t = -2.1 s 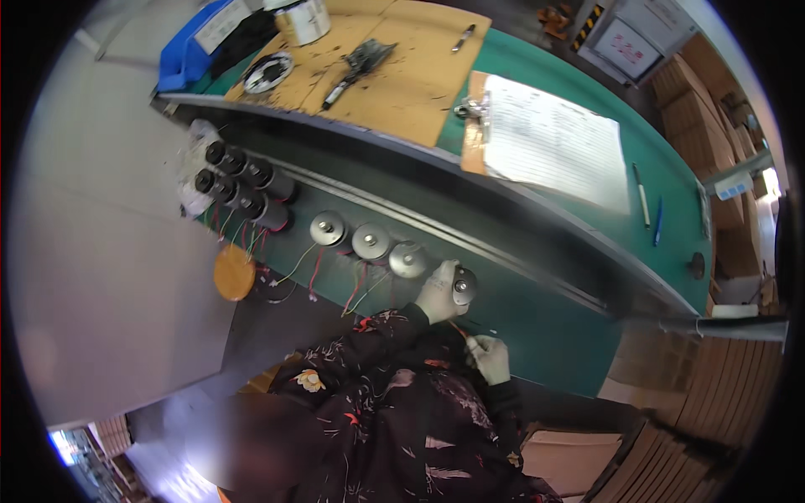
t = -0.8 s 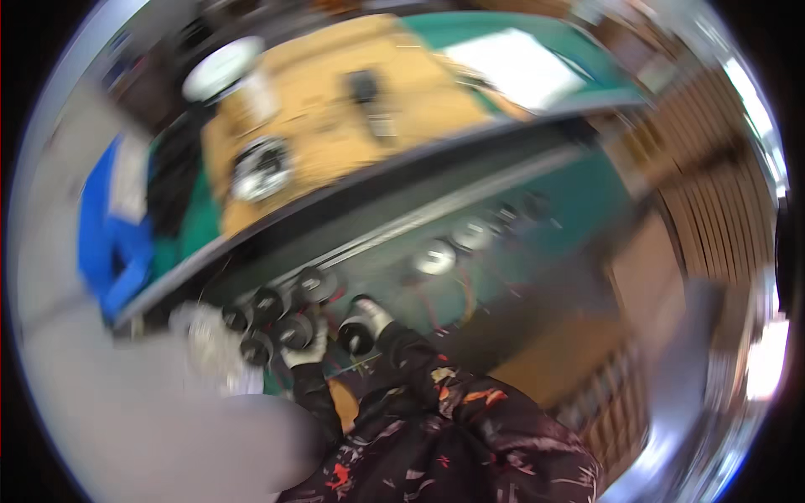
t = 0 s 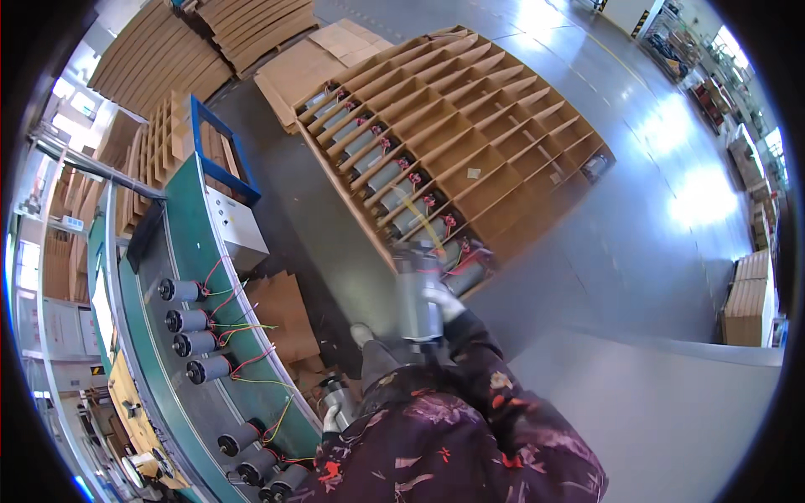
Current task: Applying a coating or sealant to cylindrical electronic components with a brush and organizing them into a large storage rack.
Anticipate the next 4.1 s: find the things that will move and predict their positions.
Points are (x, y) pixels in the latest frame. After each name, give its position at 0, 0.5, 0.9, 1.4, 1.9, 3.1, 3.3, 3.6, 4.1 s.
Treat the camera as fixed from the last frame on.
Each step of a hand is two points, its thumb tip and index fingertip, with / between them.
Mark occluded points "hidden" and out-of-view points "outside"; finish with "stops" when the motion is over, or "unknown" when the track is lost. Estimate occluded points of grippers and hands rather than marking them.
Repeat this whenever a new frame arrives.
gray cylindrical motor with wires: (419, 297) (563, 310) (510, 244) (501, 251) (515, 235) stops
gray cylindrical motor with wires: (336, 400) (415, 366) (460, 346) (523, 247) (574, 189) (559, 202) stops
left hand: (334, 407)/(342, 403) (416, 378)/(419, 379) (459, 362)/(464, 361) (534, 272)/(512, 267) (578, 209)/(564, 205) (571, 231)/(565, 225) (572, 228)/(566, 224) (569, 232)/(559, 226) (597, 190)/(591, 175)
right hand: (422, 295)/(411, 283) (549, 284)/(544, 273) (531, 256)/(518, 237) (507, 248)/(501, 245) (618, 233)/(615, 233) (574, 224)/(564, 218) (571, 226)/(566, 224) (573, 222)/(569, 219) (597, 185)/(597, 190)

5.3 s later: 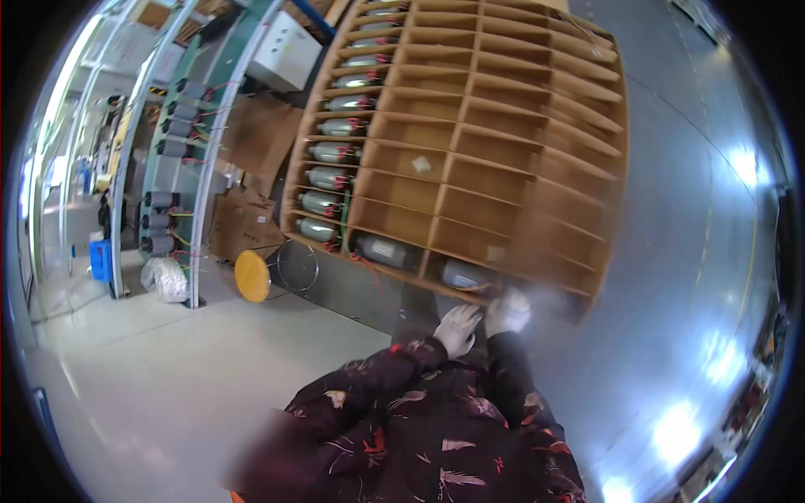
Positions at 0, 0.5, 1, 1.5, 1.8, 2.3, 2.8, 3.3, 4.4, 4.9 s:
gray cylindrical motor with wires: (160, 200) (160, 200) (160, 200) (160, 200) (160, 200) (160, 200) (160, 200) (160, 200) (169, 211) (183, 197)
gray cylindrical motor with wires: (156, 244) (156, 244) (156, 244) (156, 244) (156, 244) (156, 244) (156, 244) (156, 244) (160, 257) (183, 244)
left hand: (473, 335)/(482, 315) (350, 297)/(342, 278) (367, 279)/(374, 255) (364, 274)/(371, 263) (371, 271)/(374, 263) (369, 267)/(374, 259) (303, 281)/(301, 277) (260, 289)/(268, 294) (169, 258)/(171, 246) (186, 247)/(194, 241)
right hand: (493, 301)/(502, 293) (376, 269)/(380, 262) (408, 263)/(421, 263) (376, 284)/(385, 273) (382, 279)/(389, 268) (394, 278)/(403, 275) (386, 243)/(398, 238) (194, 230)/(199, 233) (173, 190)/(180, 197) (199, 191)/(206, 196)

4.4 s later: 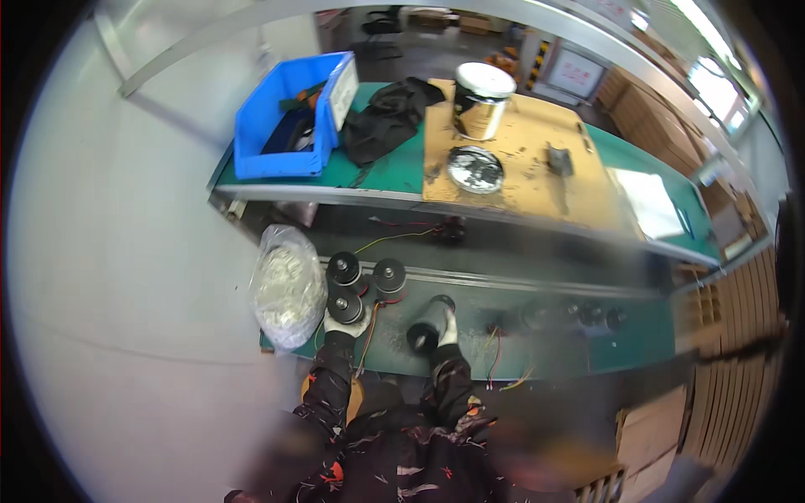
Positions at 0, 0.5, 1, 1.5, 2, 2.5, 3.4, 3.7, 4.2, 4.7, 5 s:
gray cylindrical motor with wires: (429, 327) (449, 465) outside outside outside stops
gray cylindrical motor with wires: (345, 306) (373, 359) (346, 466) (342, 492) outside outside outside stops
left hand: (345, 294)/(366, 291) (368, 343)/(379, 343) (336, 456)/(338, 453) (332, 485)/(333, 482) outside outside outside outside outside outside outside
right hand: (465, 311)/(450, 309) (455, 474)/(447, 450) outside outside outside outside outside outside outside outside outside

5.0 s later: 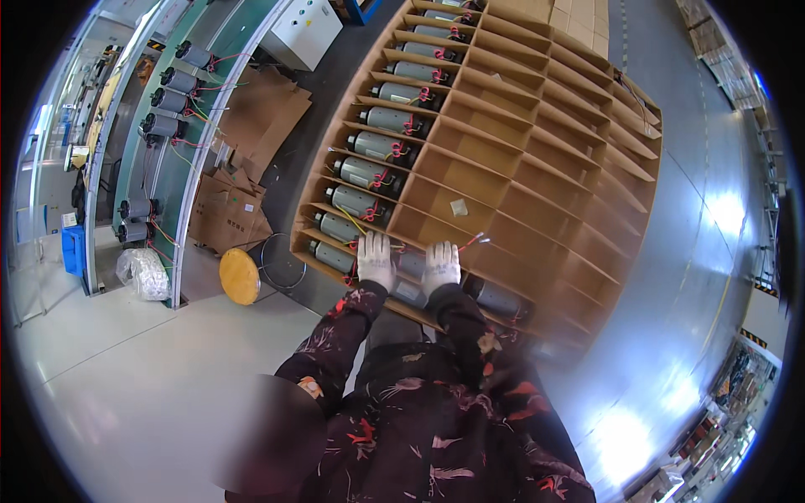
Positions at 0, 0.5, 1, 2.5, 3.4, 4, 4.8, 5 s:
gray cylindrical motor with wires: (145, 149) (145, 149) (145, 149) (145, 149) (145, 149) (161, 133) (169, 161) (171, 166)
left hand: (392, 263)/(386, 245) (411, 308)/(407, 302) (399, 275)/(411, 251) (388, 276)/(390, 270) (216, 243)/(215, 242) (189, 219)/(191, 224) (166, 177)/(173, 180) (167, 163)/(169, 171)
right hand: (430, 267)/(435, 251) (404, 271)/(423, 255) (422, 270)/(427, 271) (407, 284)/(417, 282) (193, 238)/(200, 237) (149, 146)/(153, 138) (168, 181)/(174, 175) (176, 191)/(183, 186)

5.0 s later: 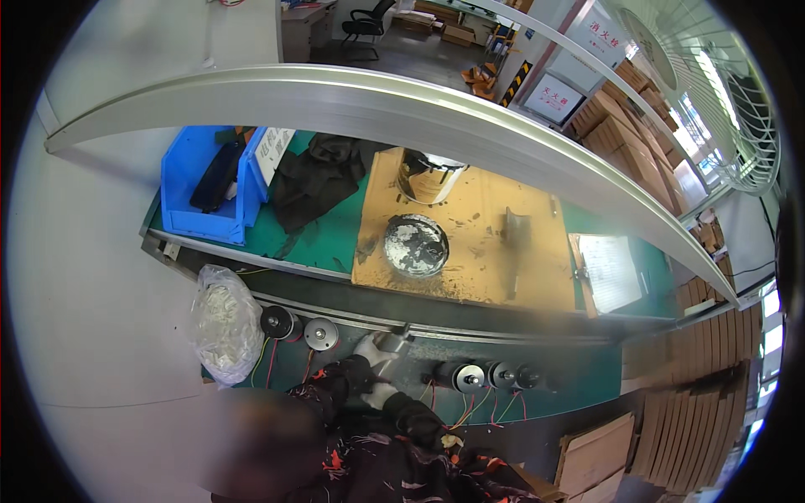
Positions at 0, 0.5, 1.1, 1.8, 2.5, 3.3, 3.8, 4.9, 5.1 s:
gray cylindrical motor with wires: (392, 342) (399, 345) (385, 397) (379, 391) stops
small black-handled brush: (513, 267) (513, 267) (509, 263) (456, 226) (395, 367) (408, 374) (410, 374) (411, 398) (408, 395)
left hand: (399, 355)/(384, 332) (406, 356)/(389, 333) (391, 401)/(378, 372) (317, 447)/(321, 443) (340, 457)/(341, 461) (344, 460)/(345, 464) (341, 460)/(341, 460) (347, 455)/(347, 456) (348, 457)/(348, 457)
right hand: (365, 393)/(370, 386) (419, 407)/(420, 398) (512, 278)/(503, 268) (451, 224)/(458, 222) (392, 367)/(399, 362) (404, 373)/(410, 369) (408, 369)/(414, 362) (411, 393)/(415, 384) (403, 398)/(407, 390)

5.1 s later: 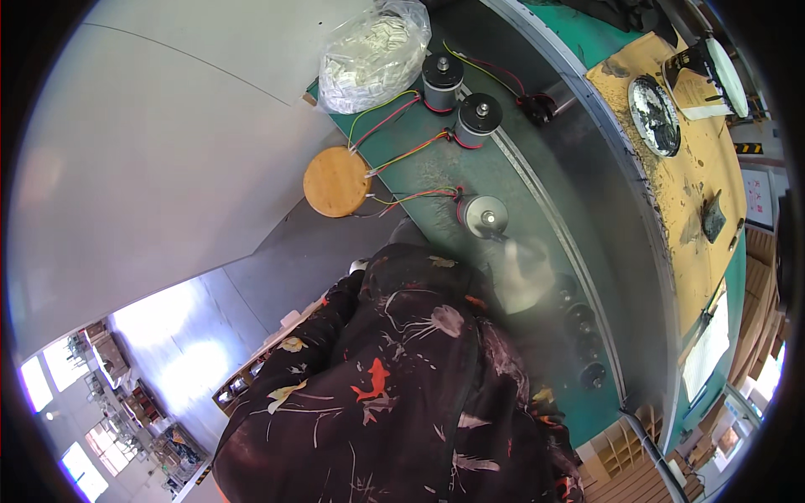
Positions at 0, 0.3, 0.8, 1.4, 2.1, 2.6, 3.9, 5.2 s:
gray cylindrical motor with wires: (484, 216) (484, 216) (484, 216) (484, 216) (436, 164) (401, 103) (397, 110) (397, 110)
small black-handled brush: (516, 245) (515, 242) (509, 241) (528, 259) (559, 275) (706, 233) hidden hidden
left hand: (370, 260)/(369, 261) (370, 261)/(370, 261) (378, 263)/(376, 265) (411, 224)/(401, 205) (455, 174)/(432, 138) (412, 115)/(391, 81) (366, 228)/(352, 217) (541, 298)/(562, 264)
right hand: (508, 244)/(518, 240) (503, 237)/(513, 234) (502, 239)/(511, 235) (546, 265)/(554, 262) (578, 280)/(568, 279) (690, 207)/(691, 205) (588, 327)/(592, 327) (594, 372)/(588, 368)

